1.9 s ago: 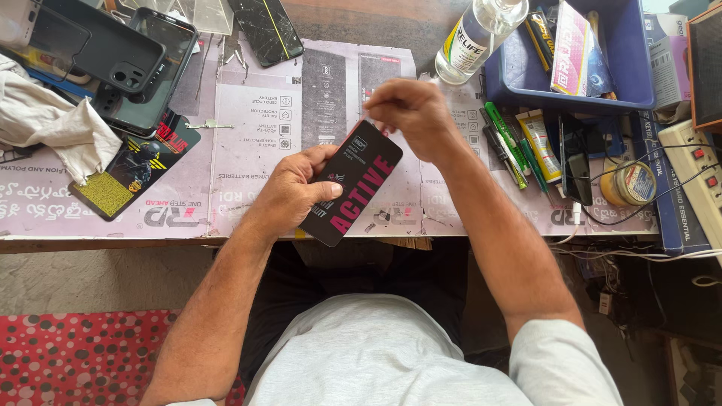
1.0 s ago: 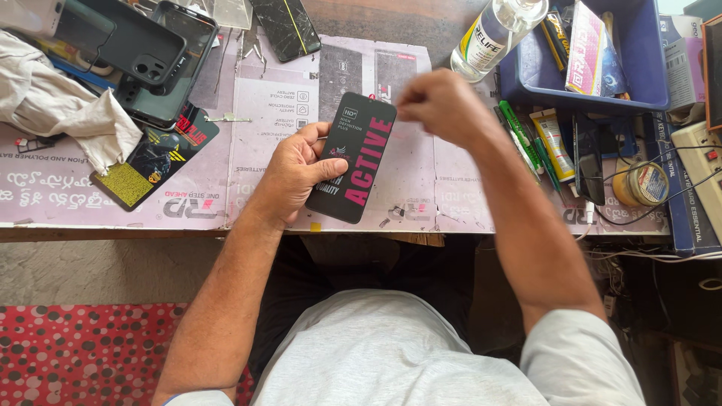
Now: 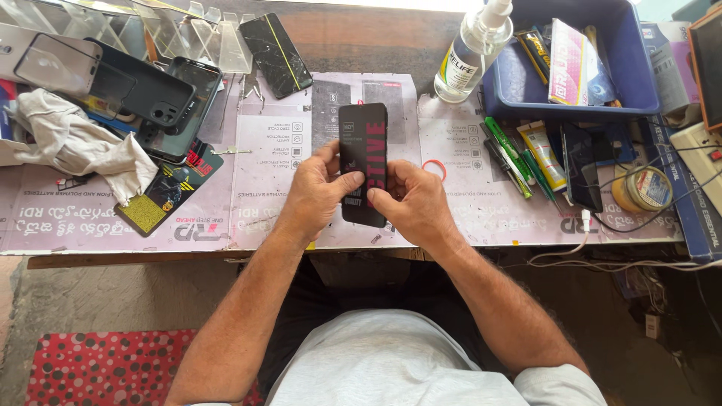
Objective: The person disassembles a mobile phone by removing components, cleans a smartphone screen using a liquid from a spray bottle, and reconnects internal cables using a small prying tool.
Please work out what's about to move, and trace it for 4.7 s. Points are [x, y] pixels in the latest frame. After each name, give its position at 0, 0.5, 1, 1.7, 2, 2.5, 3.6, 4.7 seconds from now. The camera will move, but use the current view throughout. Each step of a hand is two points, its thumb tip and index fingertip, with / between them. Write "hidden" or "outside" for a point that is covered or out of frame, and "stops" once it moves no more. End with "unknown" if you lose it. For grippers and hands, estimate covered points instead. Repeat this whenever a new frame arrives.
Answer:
phone with exposed battery and ACTIVE screen film: [363, 165] [343, 168] [332, 167] [330, 165] [329, 166] [333, 170] [348, 181] [347, 181]
left hand: [362, 175]/[357, 140] [323, 145]/[364, 157] [285, 146]/[355, 139] [283, 151]/[352, 137] [282, 148]/[354, 139] [285, 148]/[359, 140] [312, 156]/[372, 168] [321, 150]/[371, 173]
right hand: [371, 193]/[372, 177] [354, 192]/[353, 177] [353, 236]/[350, 218] [350, 228]/[352, 216] [357, 226]/[362, 218] [374, 207]/[382, 206] [371, 166]/[373, 160] [371, 163]/[375, 158]

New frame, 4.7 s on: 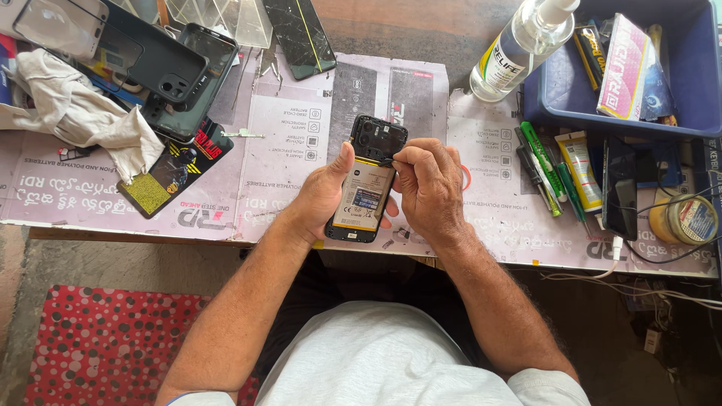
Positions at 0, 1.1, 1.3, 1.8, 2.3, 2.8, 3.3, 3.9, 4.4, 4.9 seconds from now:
phone with exposed battery and ACTIVE screen film: [365, 179] [360, 176] [360, 171] [353, 164] [354, 165] [356, 164] [357, 169] [357, 170] [367, 180] [365, 187]
left hand: [341, 145]/[392, 171] [326, 137]/[390, 152] [317, 135]/[384, 150] [329, 142]/[372, 147] [329, 144]/[374, 149] [330, 143]/[375, 146] [335, 145]/[377, 146] [335, 145]/[379, 146] [348, 149]/[395, 155] [353, 156]/[398, 164]
right hand: [393, 162]/[399, 157] [389, 191]/[392, 166] [388, 188]/[393, 169] [386, 190]/[391, 181] [386, 179]/[394, 185] [388, 177]/[397, 184] [388, 182]/[396, 188] [386, 182]/[394, 188] [375, 202]/[390, 151] [381, 148]/[375, 127]

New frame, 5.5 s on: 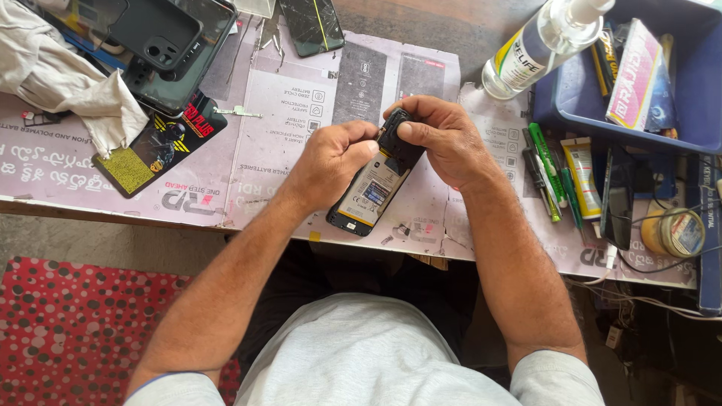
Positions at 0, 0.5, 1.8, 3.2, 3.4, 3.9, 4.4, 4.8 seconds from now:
phone with exposed battery and ACTIVE screen film: [376, 173] [376, 171] [375, 172] [365, 179] [355, 186] stops
left hand: [370, 147]/[384, 148] [379, 140]/[382, 144] [374, 143]/[377, 147] [389, 268]/[379, 265] [367, 317]/[362, 311] [353, 280]/[349, 271] [345, 295]/[343, 288] [304, 260]/[303, 247]
right hand: [402, 129]/[391, 115] [401, 131]/[387, 120] [404, 127]/[386, 120] [389, 131]/[388, 121] [388, 130]/[387, 122] [381, 138]/[388, 137] [388, 134]/[398, 137] [380, 132]/[387, 138]

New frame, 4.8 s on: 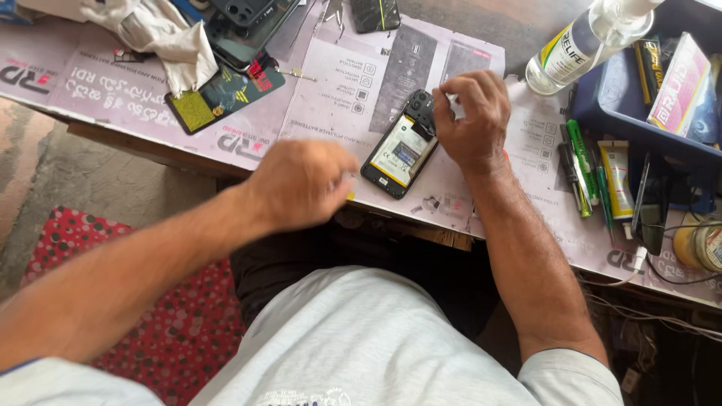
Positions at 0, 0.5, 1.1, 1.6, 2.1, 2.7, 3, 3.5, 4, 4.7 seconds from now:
white cloth: [158, 36] [158, 36] [195, 69] outside [128, 14] stops
dark opaque phone case: [243, 9] [234, 6] [224, 3] outside [186, 14] stops
clear phone case with black rim: [250, 34] [250, 34] [250, 34] [250, 34] [250, 34] [257, 4] [253, 5] [249, 83] [235, 99] [246, 87]
left hand: [352, 185]/[353, 174] [260, 28]/[253, 41] [196, 6]/[190, 12] [149, 27]/[150, 36] [221, 48]/[199, 38] [263, 52]/[255, 56] [261, 60]/[248, 68] [249, 149]/[230, 159] [233, 162]/[219, 168] [268, 80]/[278, 73]
right hand: [439, 84]/[447, 88] [427, 85]/[436, 85] [426, 87]/[436, 87] [429, 93]/[440, 92] [429, 93]/[441, 92] [430, 91]/[440, 91] [429, 89]/[440, 90] [424, 94]/[437, 96] stops

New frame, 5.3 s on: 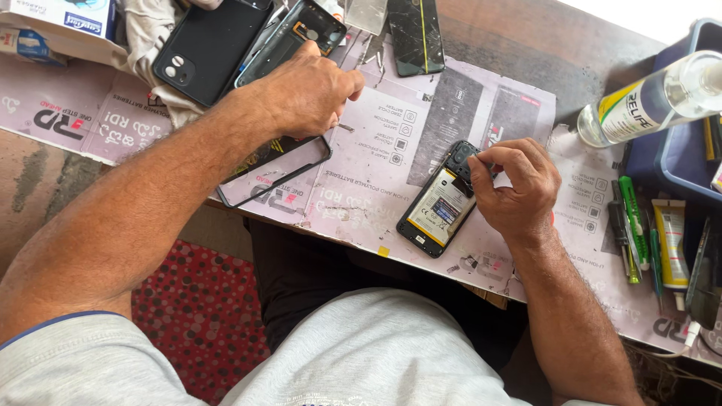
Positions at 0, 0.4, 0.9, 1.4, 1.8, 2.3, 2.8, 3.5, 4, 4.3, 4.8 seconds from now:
small key-shaped metal tool: [315, 126] [302, 136] [284, 150] [294, 148] [304, 146] stops
black smartphone: [705, 276] [705, 276] [705, 276] [705, 276] [705, 276] [705, 276] [705, 276] [705, 276] outside [711, 260] outside
left hand: [335, 112]/[349, 101] [341, 115]/[345, 123] [289, 156]/[284, 149] [305, 180]/[324, 153] [432, 205]/[434, 157] [449, 169]/[460, 131] [417, 172]/[455, 138] [428, 167]/[460, 132] [405, 154]/[436, 120] stops
right hand: [473, 154]/[484, 158] [469, 156]/[481, 159] [461, 161]/[473, 157] [492, 145]/[499, 139] [496, 141]/[501, 136] [570, 209]/[576, 201] [660, 269]/[670, 259] [630, 282]/[645, 284] [686, 287]/outside [680, 281]/outside [674, 303]/outside

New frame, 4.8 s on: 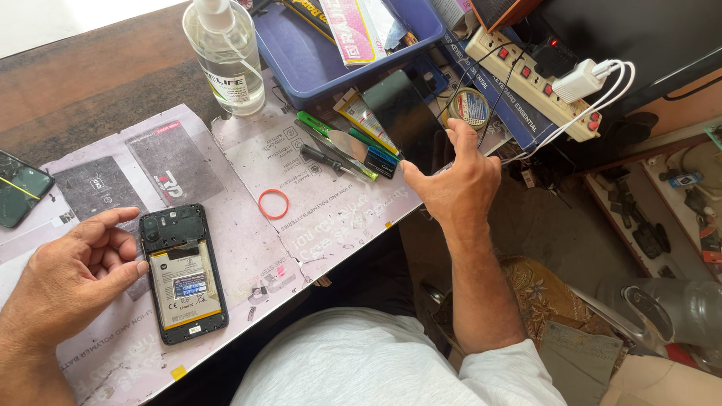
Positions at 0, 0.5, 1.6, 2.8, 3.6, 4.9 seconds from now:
black smartphone: [408, 122] [409, 122] [410, 125] [357, 139] [352, 135] [294, 184]
white charging cable: hidden hidden hidden hidden [398, 194] [359, 243]
left hand: [138, 271]/[131, 218] [136, 271]/[128, 218] [135, 271]/[128, 219] [375, 137]/[383, 127] [337, 121]/[378, 113] [291, 166]/[312, 160]
right hand: [405, 167]/[451, 121] [403, 163]/[454, 120] [403, 166]/[452, 125] [406, 169]/[435, 133] [392, 195]/[405, 186] [397, 167]/[407, 155]

